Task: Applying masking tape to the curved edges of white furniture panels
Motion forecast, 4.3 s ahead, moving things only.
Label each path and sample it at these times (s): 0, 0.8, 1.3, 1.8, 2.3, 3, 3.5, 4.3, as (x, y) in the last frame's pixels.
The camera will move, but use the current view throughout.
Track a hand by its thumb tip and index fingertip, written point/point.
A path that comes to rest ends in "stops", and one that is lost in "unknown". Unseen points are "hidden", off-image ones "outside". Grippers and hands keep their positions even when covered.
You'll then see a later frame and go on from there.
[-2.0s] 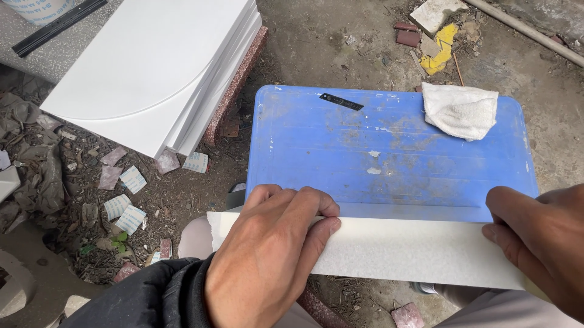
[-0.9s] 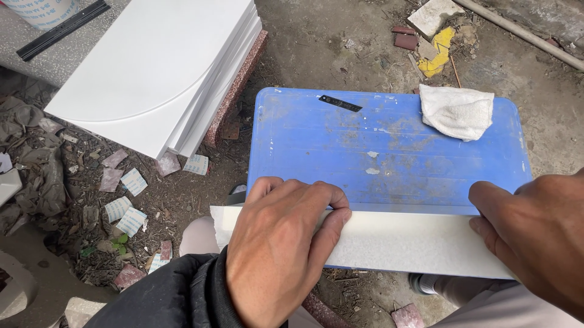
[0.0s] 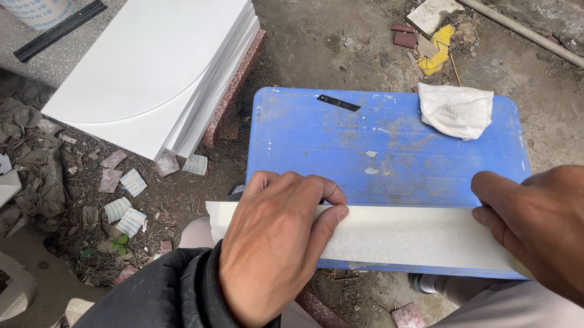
white furniture panel: (379, 215) (378, 216) (381, 213) (388, 215) (396, 218) (399, 217) (397, 213) (389, 218)
left hand: (343, 208)/(336, 209) (354, 217)/(346, 205) (355, 208)/(351, 204) (361, 205)/(358, 212) (373, 213)/(363, 207) (385, 219)/(362, 202) (386, 225)/(356, 184) (389, 239)/(360, 207)
right hand: (480, 208)/(509, 211) (465, 227)/(504, 209) (450, 254)/(500, 210) (429, 292)/(503, 217) (447, 287)/(503, 219) (444, 279)/(503, 220) (457, 255)/(496, 226) outside/(499, 255)

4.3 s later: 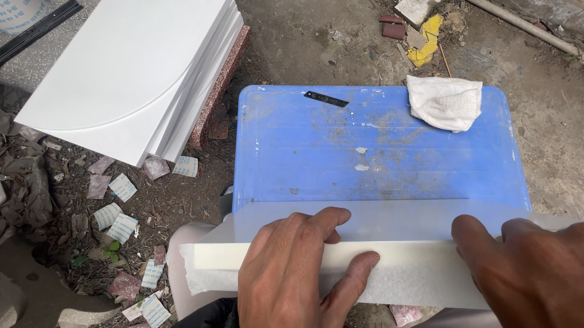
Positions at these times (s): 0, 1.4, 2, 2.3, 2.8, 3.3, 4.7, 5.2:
white furniture panel: (374, 228) (369, 219) (369, 218) (369, 216) (372, 214) (380, 214) (376, 216) (373, 213)
left hand: (374, 251)/(344, 217) (371, 236)/(346, 218) (367, 232)/(347, 218) (368, 228)/(351, 218) (368, 220)/(362, 221) (377, 225)/(358, 218) (348, 229)/(349, 222) (350, 223)/(346, 227)

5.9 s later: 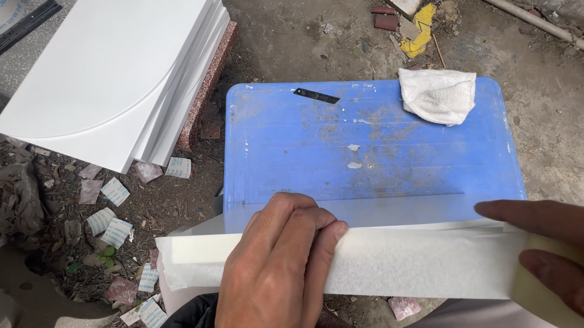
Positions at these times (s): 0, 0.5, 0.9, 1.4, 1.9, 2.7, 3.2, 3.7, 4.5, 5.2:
white furniture panel: (360, 216) (354, 220) (358, 222) (373, 217) (378, 214) (385, 232) (386, 237) (378, 232) (387, 236) (378, 244)
roll of masking tape: (553, 275) (542, 279) (526, 273) (511, 255) (503, 256) (508, 271) (546, 307) outside (582, 321) outside
left hand: (337, 226)/(332, 225) (328, 240)/(326, 192) (316, 222)/(331, 190) (341, 214)/(340, 213) (341, 213)/(338, 210) (350, 235)/(344, 224) (363, 257)/(342, 238) (368, 255)/(344, 238) (365, 255)/(344, 237) (361, 270)/(348, 254)
right hand: (522, 251)/(480, 210) (488, 238)/(509, 251) (478, 219)/(501, 226) (471, 201)/(511, 210) (478, 205)/(512, 210) (483, 212)/(537, 229) (490, 240)/(540, 259) (534, 266)/(502, 223) (532, 256)/(517, 244) (535, 265)/(523, 239)

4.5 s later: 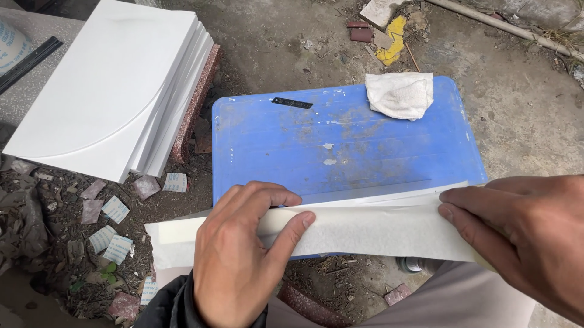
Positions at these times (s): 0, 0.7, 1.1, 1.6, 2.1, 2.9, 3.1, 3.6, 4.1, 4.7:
white furniture panel: (328, 200) (320, 207) (319, 205) (317, 204) (317, 205) (334, 198) (334, 198) (332, 193) (332, 194) (327, 200)
roll of masking tape: (488, 257) (518, 205) (521, 204) (519, 202) (518, 200) (520, 196) (521, 196) (518, 194) (520, 192) (528, 184)
left hand: (310, 216)/(296, 205) (306, 226)/(300, 218) (297, 220)/(298, 219) (297, 216)/(294, 220) (310, 222)/(298, 218) (341, 218)/(336, 214) (346, 222)/(337, 212) (335, 209)/(334, 211) (331, 209)/(330, 214) (307, 203)/(309, 215)
right hand: (448, 210)/(443, 204) (460, 222)/(453, 202) (454, 218)/(454, 202) (454, 216)/(462, 209) (456, 212)/(461, 203) (447, 213)/(468, 218) (449, 213)/(467, 219) (451, 210)/(459, 200) (446, 210)/(466, 209) (445, 206)/(469, 212)

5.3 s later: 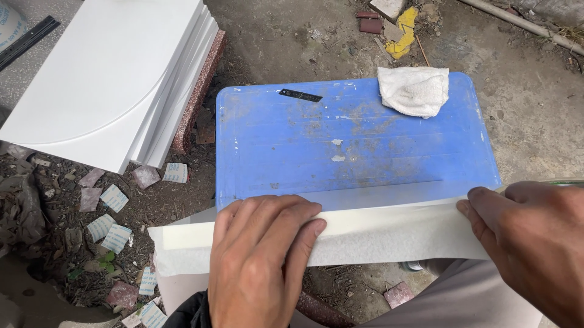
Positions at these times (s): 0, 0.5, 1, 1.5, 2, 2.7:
white furniture panel: (338, 202) (350, 220) (347, 217) (351, 205) (351, 201) (353, 200)
roll of masking tape: (563, 184) (548, 241) (548, 239) (559, 200) (554, 194) (546, 189)
left hand: (320, 222)/(317, 211) (323, 253)/(315, 246) (320, 246)/(319, 240) (356, 230)/(345, 215) (355, 221)/(342, 213) (343, 209)/(340, 207)
right hand: (464, 203)/(492, 216) (476, 243)/(488, 231) (477, 240)/(487, 226) (486, 214)/(489, 199) (483, 209)/(482, 190) (479, 210)/(482, 191)

